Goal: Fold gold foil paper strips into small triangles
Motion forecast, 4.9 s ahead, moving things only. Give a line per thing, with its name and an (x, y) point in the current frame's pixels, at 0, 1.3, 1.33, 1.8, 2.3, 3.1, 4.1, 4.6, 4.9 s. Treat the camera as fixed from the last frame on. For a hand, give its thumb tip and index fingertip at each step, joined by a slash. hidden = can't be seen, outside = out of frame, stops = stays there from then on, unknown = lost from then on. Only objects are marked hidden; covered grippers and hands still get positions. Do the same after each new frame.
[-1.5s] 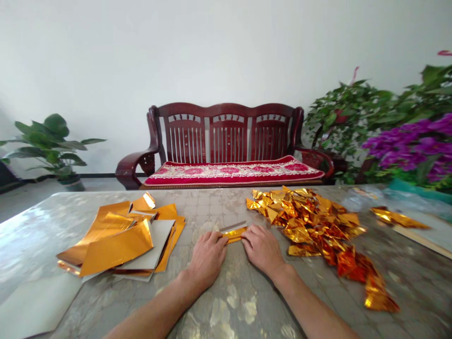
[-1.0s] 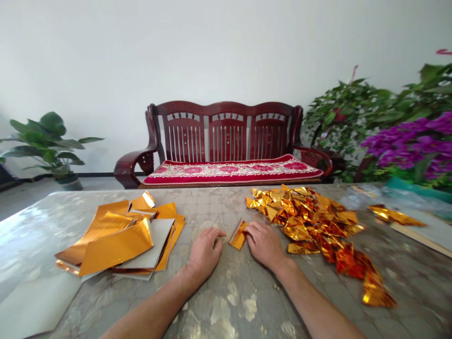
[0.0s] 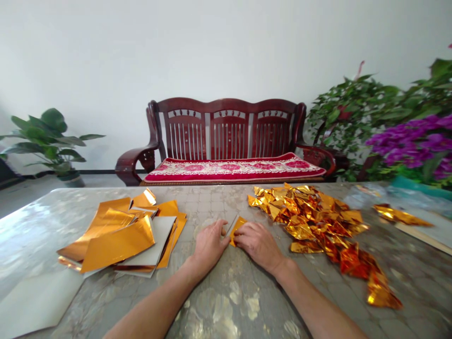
left hand: (226, 236)/(227, 224) (227, 237)/(227, 229) (227, 237)/(228, 229) (228, 238)/(227, 229) (227, 237)/(226, 230) (228, 239)/(228, 243) stops

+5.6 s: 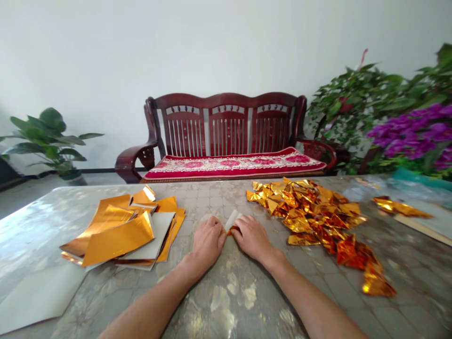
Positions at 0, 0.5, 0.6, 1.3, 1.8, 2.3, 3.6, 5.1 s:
small folded gold foil paper: (230, 226) (229, 226) (228, 226) (229, 227) (231, 226) (231, 226) (233, 227) (239, 234)
left hand: (223, 231)/(223, 236) (218, 231)/(221, 235) (218, 232)/(221, 235) (224, 229)/(221, 233) (225, 229)/(222, 231) (224, 229)/(222, 231) (228, 242)/(229, 243) (236, 242)/(236, 245)
right hand: (233, 229)/(234, 231) (233, 228)/(234, 232) (233, 228)/(233, 232) (234, 228)/(234, 231) (235, 228)/(237, 233) (238, 225)/(239, 231) (238, 226)/(239, 227) (245, 224)/(246, 219)

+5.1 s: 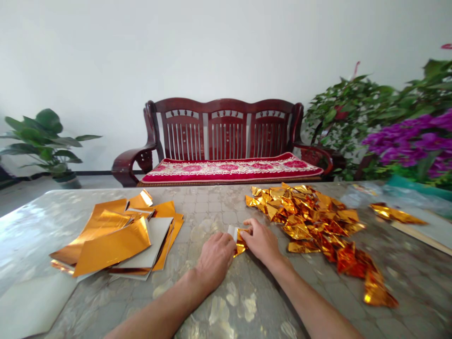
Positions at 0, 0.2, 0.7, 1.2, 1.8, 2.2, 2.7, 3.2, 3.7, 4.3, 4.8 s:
small folded gold foil paper: (238, 241) (238, 241) (241, 248) (237, 249) (234, 250) (233, 251) (232, 252) stops
left hand: (235, 249)/(235, 252) (236, 249)/(234, 251) (239, 249)/(242, 249) (229, 235)/(228, 243) (223, 234)/(224, 241) (222, 233)/(222, 240) (222, 233)/(222, 239) (228, 236)/(230, 239) (228, 235)/(227, 241) (227, 238)/(226, 243) (226, 245)/(227, 247)
right hand: (245, 231)/(245, 225) (242, 231)/(242, 230) (240, 227)/(240, 230) (237, 230)/(236, 232) (238, 235)/(234, 238) (238, 235)/(234, 240) (235, 237)/(235, 242) (235, 236)/(236, 242) (239, 239)/(236, 241) (239, 241)/(236, 247) (241, 244)/(239, 250)

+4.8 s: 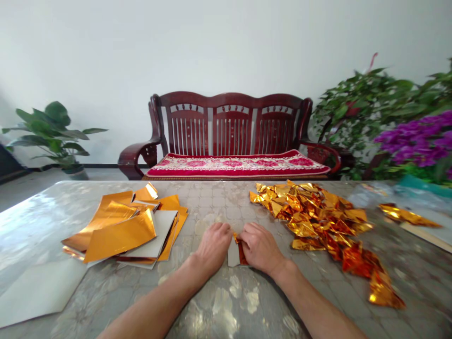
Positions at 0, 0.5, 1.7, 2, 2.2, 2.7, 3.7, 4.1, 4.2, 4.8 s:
small folded gold foil paper: (237, 250) (238, 243) (241, 240) (240, 240) (239, 240) (235, 240) (235, 231) stops
left hand: (230, 239)/(231, 241) (233, 253)/(238, 250) (240, 254)/(243, 246) (237, 245)/(239, 242) (234, 244)/(232, 231) (227, 239)/(230, 239) (229, 235)/(227, 241) (228, 235)/(226, 240) (228, 235)/(226, 240) (230, 237)/(234, 238)
right hand: (244, 239)/(243, 245) (245, 237)/(239, 243) (249, 232)/(240, 232) (245, 233)/(244, 234) (244, 234)/(244, 230) (243, 236)/(242, 235) (244, 233)/(247, 239) (243, 230)/(247, 238) (243, 231)/(248, 239) (242, 232)/(246, 235)

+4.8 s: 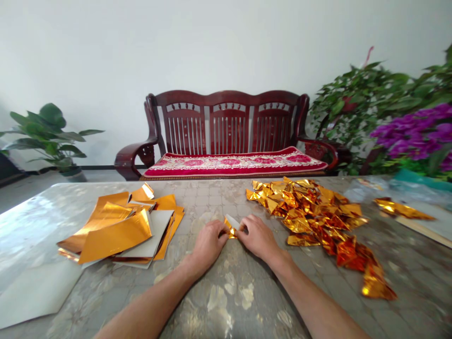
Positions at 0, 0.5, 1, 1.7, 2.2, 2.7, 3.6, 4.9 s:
left hand: (225, 235)/(230, 236) (229, 234)/(234, 239) (231, 239)/(239, 235) (231, 246)/(237, 232) (230, 244)/(237, 232) (233, 237)/(237, 234) (224, 229)/(223, 232) (226, 228)/(226, 219)
right hand: (238, 229)/(242, 233) (238, 231)/(233, 230) (248, 225)/(240, 222) (247, 237)/(243, 234) (248, 236)/(244, 237) (241, 243)/(239, 241) (236, 234)/(235, 233) (236, 225)/(233, 224)

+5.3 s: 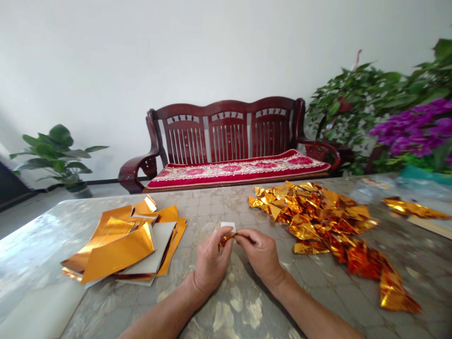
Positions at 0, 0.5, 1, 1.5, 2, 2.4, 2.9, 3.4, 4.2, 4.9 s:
small folded gold foil paper: (228, 233) (226, 232) (225, 232) (227, 233) (225, 226) (228, 225) (227, 229) (229, 235) (232, 239) (233, 241)
left hand: (229, 239)/(230, 231) (229, 239)/(231, 229) (228, 238)/(231, 228) (231, 239)/(230, 230) (210, 216)/(218, 217) (216, 219)/(228, 224) (228, 228)/(227, 230) (228, 230)/(228, 230) (235, 238)/(235, 236) (235, 238)/(235, 242)
right hand: (237, 236)/(233, 235) (237, 237)/(233, 236) (237, 237)/(235, 239) (241, 237)/(239, 241) (244, 227)/(245, 231) (245, 225)/(247, 229) (242, 228)/(243, 230) (240, 229)/(242, 229) (239, 232)/(240, 232) (236, 234)/(240, 233)

